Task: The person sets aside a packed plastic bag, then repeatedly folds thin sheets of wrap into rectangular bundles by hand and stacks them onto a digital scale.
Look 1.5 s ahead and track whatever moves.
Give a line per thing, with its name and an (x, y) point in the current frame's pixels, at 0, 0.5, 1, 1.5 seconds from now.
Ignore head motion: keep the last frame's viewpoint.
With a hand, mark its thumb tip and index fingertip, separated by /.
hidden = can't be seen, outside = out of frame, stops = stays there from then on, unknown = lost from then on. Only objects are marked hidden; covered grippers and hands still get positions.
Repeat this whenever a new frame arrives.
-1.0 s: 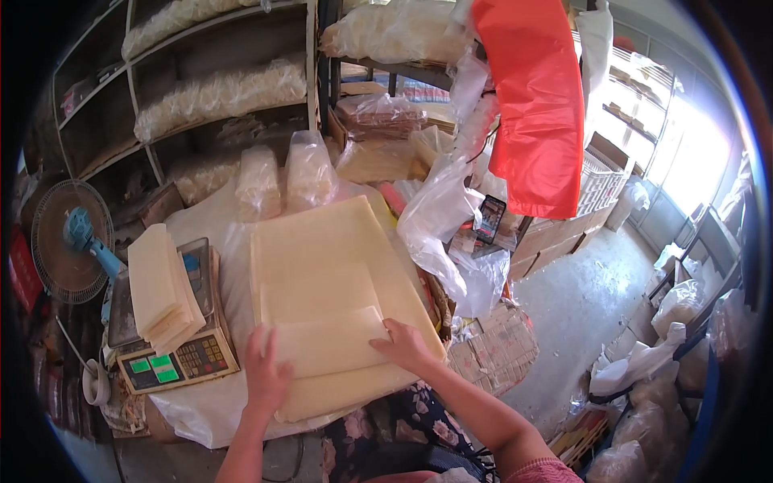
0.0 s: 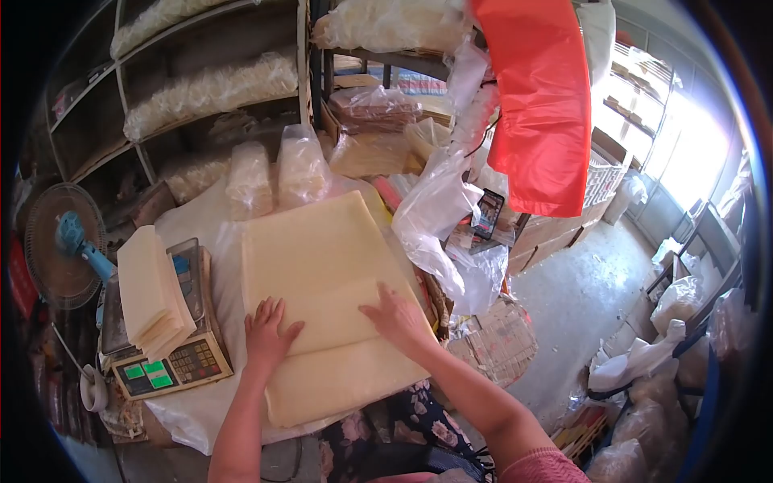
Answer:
pale yellow folded wrap sheet: (326, 318) (319, 316) (140, 249) (135, 276)
left hand: (299, 326)/(278, 301) (289, 329)/(260, 303) (142, 303)/(117, 266) (126, 303)/(118, 283)
right hand: (362, 306)/(378, 289) (345, 330)/(354, 302) (334, 381)/(333, 350) (335, 380)/(333, 350)

